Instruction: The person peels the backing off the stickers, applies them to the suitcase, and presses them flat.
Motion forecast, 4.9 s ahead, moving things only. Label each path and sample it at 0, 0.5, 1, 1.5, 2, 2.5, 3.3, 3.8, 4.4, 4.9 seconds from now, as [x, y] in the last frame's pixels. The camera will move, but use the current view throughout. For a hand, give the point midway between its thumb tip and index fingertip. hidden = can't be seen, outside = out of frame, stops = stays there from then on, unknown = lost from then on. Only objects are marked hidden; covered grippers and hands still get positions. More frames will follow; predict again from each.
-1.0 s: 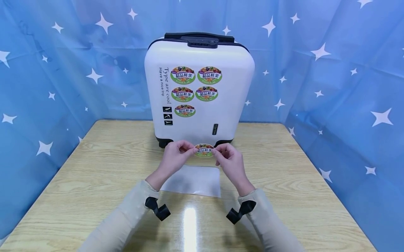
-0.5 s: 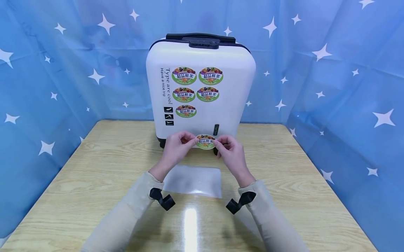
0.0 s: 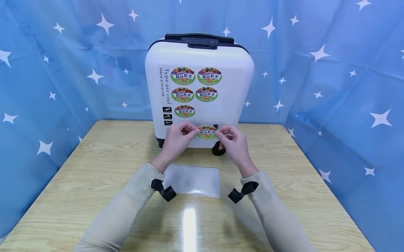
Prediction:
oval green fruit sticker: [206, 132] [207, 125] [208, 119] [208, 115] [208, 112] stops
left hand: [204, 131] [204, 123] [205, 117] [205, 111] [205, 110] [206, 109] [200, 113] [204, 109] [206, 116] [205, 121]
right hand: [222, 132] [223, 124] [221, 119] [221, 115] [221, 113] [221, 111] [222, 116] [222, 111] [215, 116] [214, 124]

